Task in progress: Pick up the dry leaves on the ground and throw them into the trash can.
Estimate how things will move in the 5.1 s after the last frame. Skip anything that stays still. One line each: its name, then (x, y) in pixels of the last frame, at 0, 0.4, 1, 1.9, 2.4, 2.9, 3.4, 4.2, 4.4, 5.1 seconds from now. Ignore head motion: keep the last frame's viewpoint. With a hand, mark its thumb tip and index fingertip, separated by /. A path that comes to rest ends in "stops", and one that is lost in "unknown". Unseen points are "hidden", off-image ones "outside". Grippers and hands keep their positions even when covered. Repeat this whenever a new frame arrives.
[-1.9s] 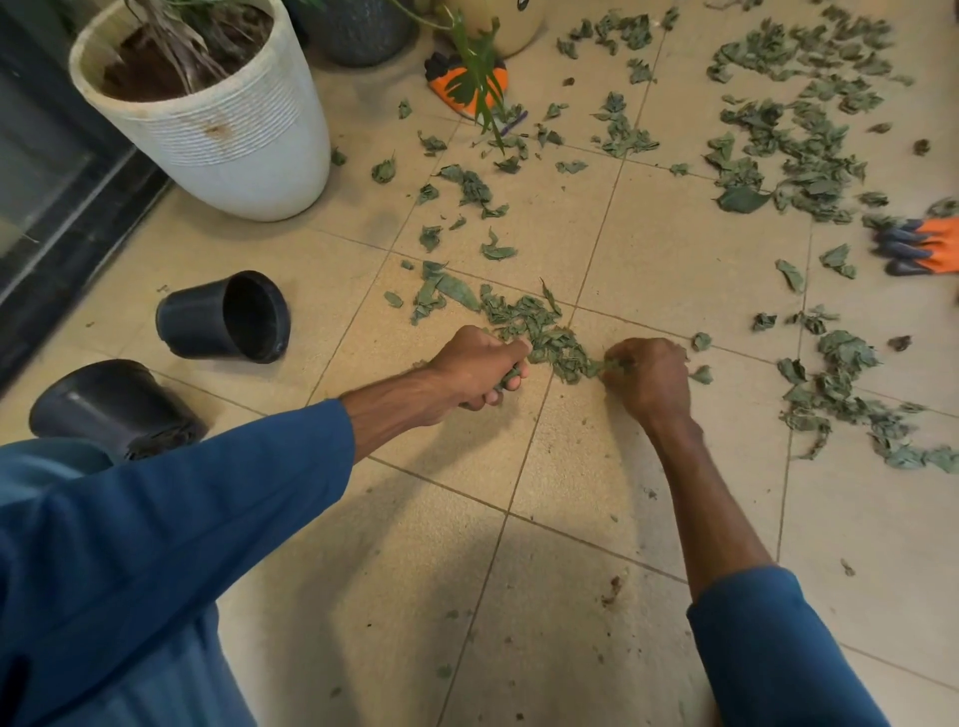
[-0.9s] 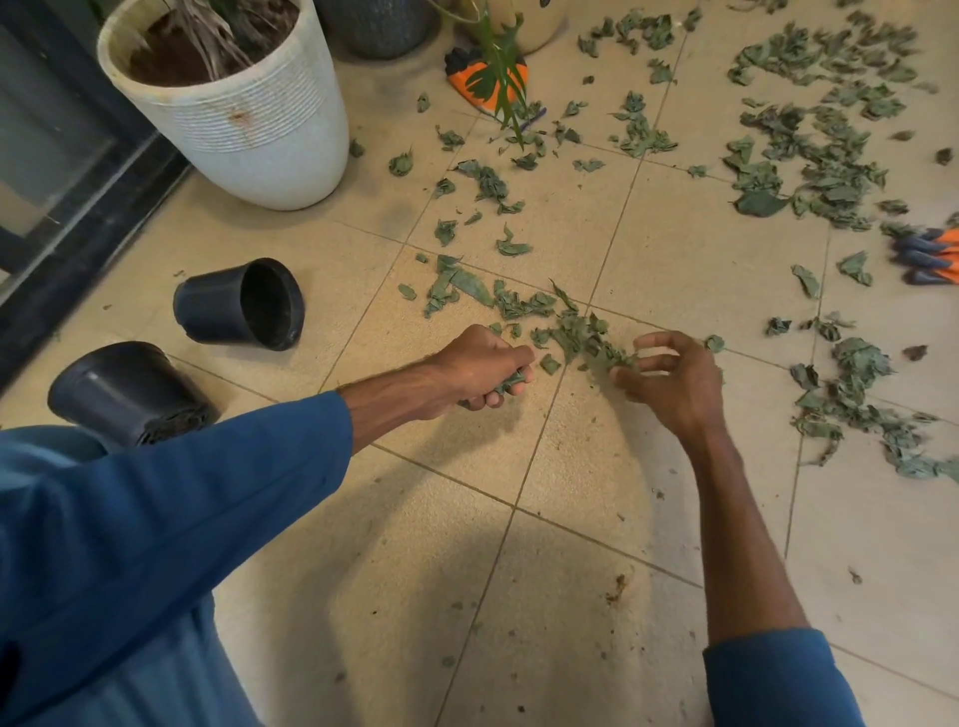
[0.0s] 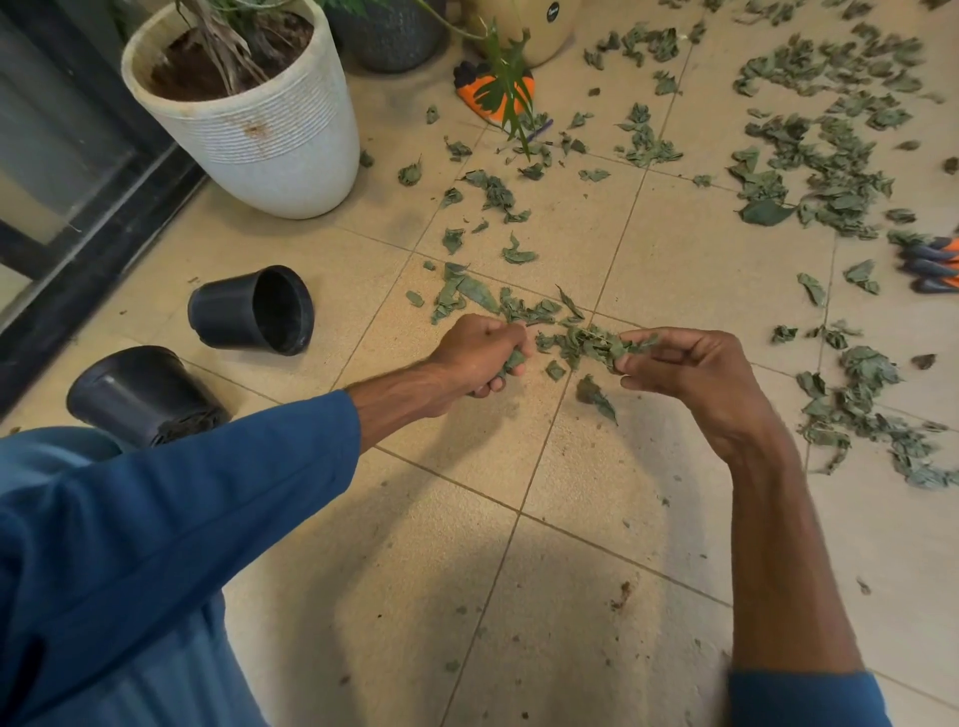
handful of dry green leaves: (512, 361) (497, 331) (500, 368) (484, 375) (503, 364) (514, 369) (519, 375) (509, 367) (500, 368) (558, 376)
sprig of dry leaves: (598, 346) (574, 346) (522, 344) hidden hidden hidden hidden hidden hidden hidden
curled dry leaf pieces: (593, 396) (593, 396) (593, 396) (593, 396) (593, 396) (639, 391) (640, 401) (593, 387) (548, 379) (747, 379)
left hand: (520, 332)/(529, 354) (494, 275)/(513, 315) (514, 303)/(532, 342) (506, 340)/(518, 349) (520, 334)/(527, 353) (538, 339)/(540, 363) (547, 344)/(548, 369) (534, 336)/(537, 358) (525, 335)/(527, 358) (586, 345)/(585, 369)
right hand: (626, 366)/(620, 341) (597, 364)/(594, 340) (517, 349)/(508, 325) (500, 355)/(496, 345) (599, 409)/(615, 384) (650, 406)/(638, 383) (620, 404)/(620, 399) (584, 394)/(576, 392) (553, 393)/(545, 388) (714, 382)/(719, 369)

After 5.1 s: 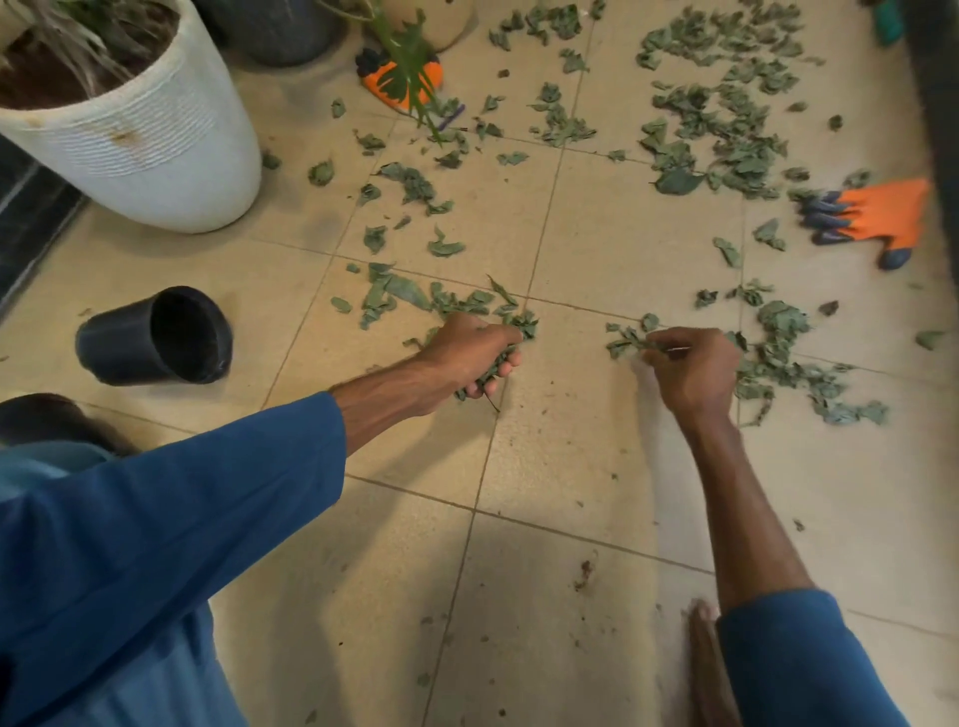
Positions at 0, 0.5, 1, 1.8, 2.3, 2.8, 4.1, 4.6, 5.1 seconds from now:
handful of dry green leaves: (491, 369) (517, 374) (496, 372) (500, 365) (481, 371) (498, 367) (484, 368) (482, 368) (503, 375)
curled dry leaf pieces: (659, 352) (670, 359) (649, 326) (538, 338) hidden hidden hidden hidden hidden
small dry leaf cluster: (623, 340) (623, 340) (623, 340) (623, 340) (623, 340) (623, 340) (497, 342) (496, 353) hidden
left hand: (516, 333)/(517, 358) (547, 340)/(547, 366) (526, 334)/(525, 363) (515, 334)/(545, 349) (494, 341)/(514, 364) (517, 343)/(526, 358) (510, 325)/(529, 343) (497, 325)/(509, 339) (528, 329)/(541, 344)
right hand: (646, 353)/(649, 339) (658, 363)/(663, 349) (643, 332)/(649, 321) (526, 344)/(530, 331) (515, 360)/(498, 353) (623, 346)/(630, 320) (507, 349)/(508, 331) (502, 370)/(487, 345) (529, 350)/(525, 346)

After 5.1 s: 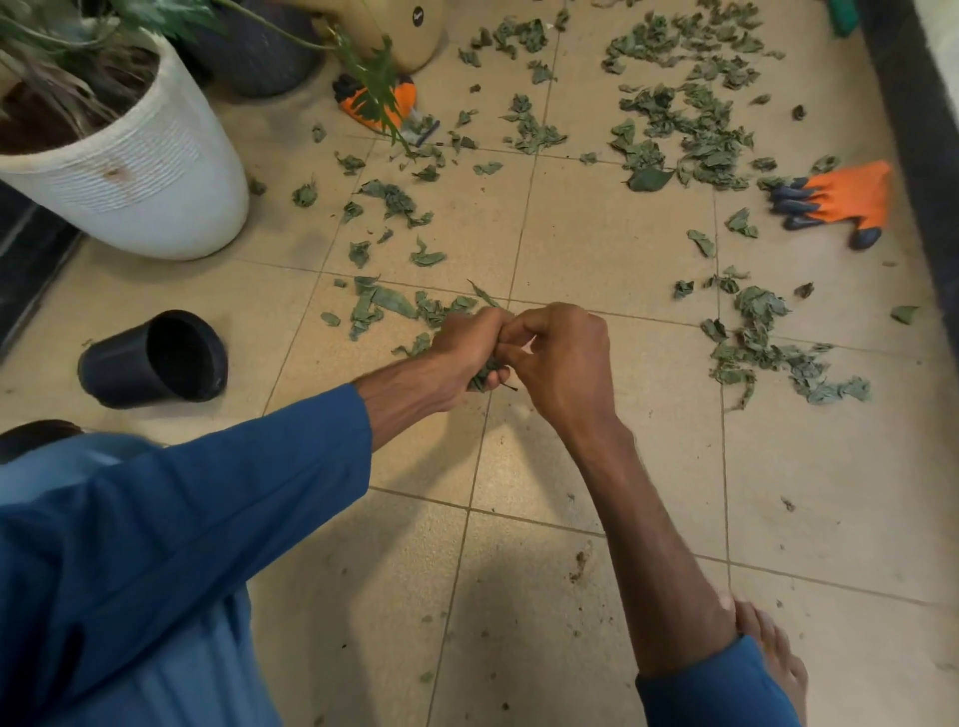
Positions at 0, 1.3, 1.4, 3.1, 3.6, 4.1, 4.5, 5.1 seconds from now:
handful of dry green leaves: (482, 373) (319, 263) (328, 260) (352, 268) (347, 269) (365, 271) (375, 271) (368, 275)
clump of crumpled dry leaves: hidden (466, 326) (466, 326) (466, 326) (466, 326) (470, 330) (438, 382) (446, 388)
left hand: (504, 328)/(517, 341) (307, 216)/(324, 239) (317, 214)/(332, 237) (349, 232)/(363, 253) (345, 233)/(355, 256) (364, 236)/(376, 256) (373, 241)/(385, 261) (368, 242)/(377, 264)
right hand: (504, 348)/(499, 343) (410, 361)/(404, 364) (417, 376)/(407, 375) (420, 355)/(415, 349) unknown

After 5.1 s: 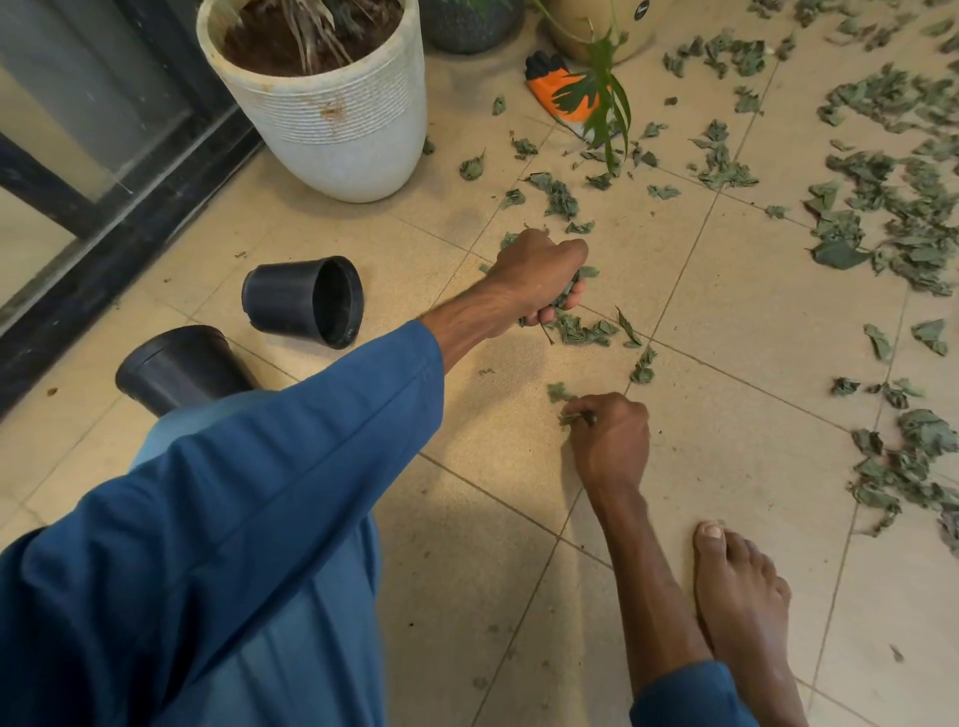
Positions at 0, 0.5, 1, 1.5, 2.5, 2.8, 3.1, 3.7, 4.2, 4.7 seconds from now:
handful of dry green leaves: (563, 294) (562, 297) (556, 298) (544, 297) (558, 300) (558, 297) (550, 299) (545, 299) (538, 306) (523, 307)
clump of crumpled dry leaves: (575, 415) (592, 406) (571, 398) (547, 397) (630, 389) (638, 394) (639, 365) (628, 334) (658, 328) (540, 271)
left hand: (574, 261)/(579, 288) (575, 263)/(581, 290) (571, 262)/(576, 292) (559, 262)/(562, 290) (574, 268)/(576, 296) (572, 264)/(575, 295) (564, 267)/(569, 297) (562, 263)/(565, 293) (555, 272)/(557, 298) (542, 270)/(585, 287)
right hand: (581, 419)/(566, 407) (594, 416)/(599, 395) (579, 406)/(574, 393) (549, 402)/(542, 394) (630, 394)/(643, 369) (641, 396)/(639, 380) (636, 368)/(640, 356) (625, 343)/(628, 330) (659, 331)/(662, 319) (538, 286)/(549, 257)

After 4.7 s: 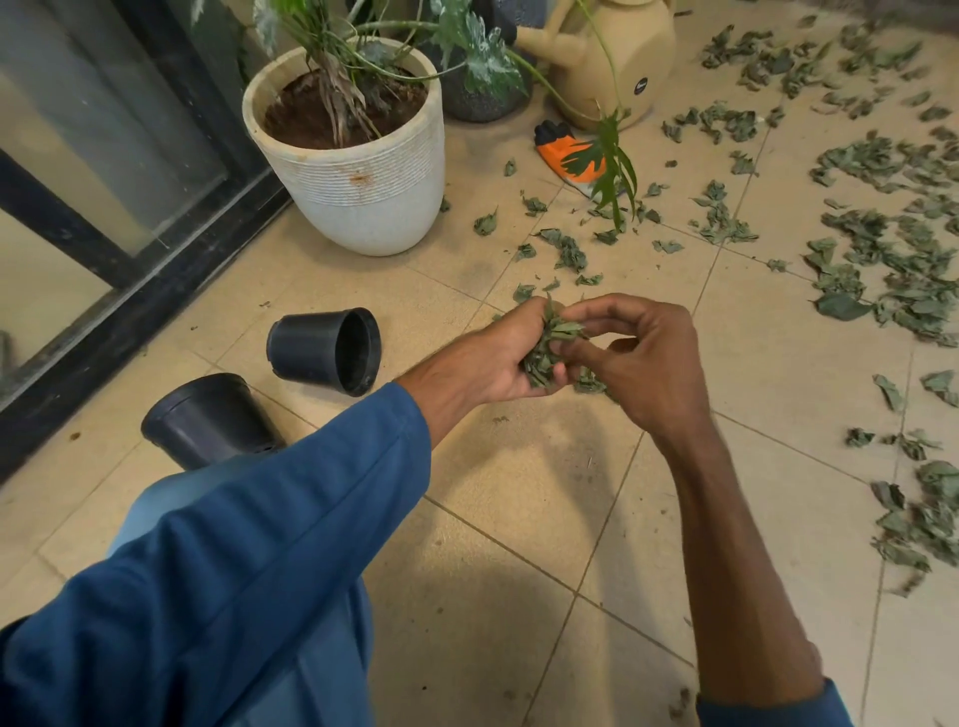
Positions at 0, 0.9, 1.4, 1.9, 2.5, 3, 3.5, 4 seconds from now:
handful of dry green leaves: (539, 360) (524, 355) (524, 349) (526, 350) (521, 350) (523, 349) (478, 343) (483, 344)
clump of crumpled dry leaves: (559, 330) (536, 333) hidden hidden hidden hidden hidden hidden
small bunch of dry leaves: (589, 382) (589, 382) (589, 382) (651, 407) (600, 404) (604, 416) (564, 369) (557, 367)
left hand: (557, 325)/(599, 341) (544, 313)/(548, 328) (542, 315)/(544, 332) (546, 318)/(547, 334) (544, 317)/(545, 334) (548, 315)/(548, 333) (502, 308)/(499, 325) (507, 311)/(506, 329)
right hand: (556, 342)/(566, 315) (549, 348)/(548, 326) (646, 381)/(658, 372) (648, 406)/(652, 397) (594, 415)/(594, 405) (610, 416)/(604, 408) (594, 380)/(581, 372) (577, 381)/(567, 376)

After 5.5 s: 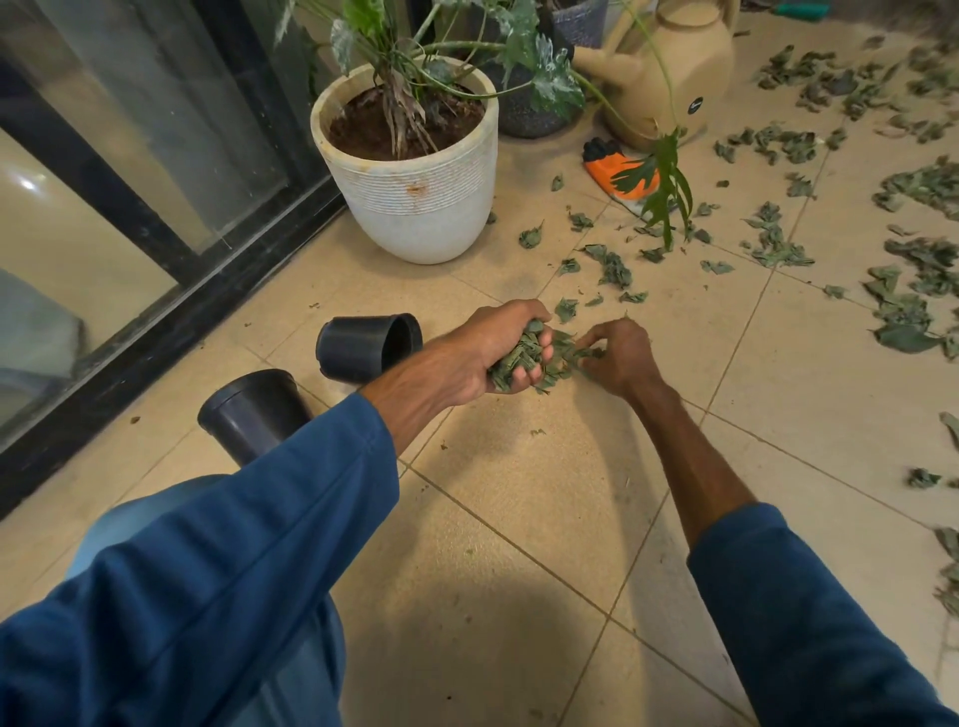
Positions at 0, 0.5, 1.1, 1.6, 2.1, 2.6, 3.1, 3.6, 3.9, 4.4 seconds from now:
handful of dry green leaves: (520, 354) (524, 354) (523, 366) (522, 352) (530, 352) (508, 355) (492, 346) (493, 349) (496, 349) (479, 348)
small bunch of dry leaves: (566, 357) (584, 363) (578, 369) (572, 357) (558, 322) hidden hidden hidden hidden hidden
small dry green leaf: hidden hidden hidden hidden hidden (558, 375) (558, 374) (558, 367) (558, 363) (519, 359)
left hand: (546, 319)/(545, 340) (551, 320)/(551, 341) (548, 333)/(559, 348) (545, 282)/(549, 327) (567, 273)/(579, 323) (548, 293)/(543, 331) (530, 309)/(530, 328) (530, 316)/(527, 339) (536, 313)/(533, 336) (517, 312)/(511, 335)
right hand: (585, 364)/(578, 355) (599, 377)/(597, 358) (594, 385)/(593, 362) (570, 364)/(562, 341) (551, 322)/(562, 303) (538, 332)/(535, 315) (562, 379)/(577, 364) (564, 382)/(558, 376) (555, 370)/(558, 362) (518, 375)/(512, 372)

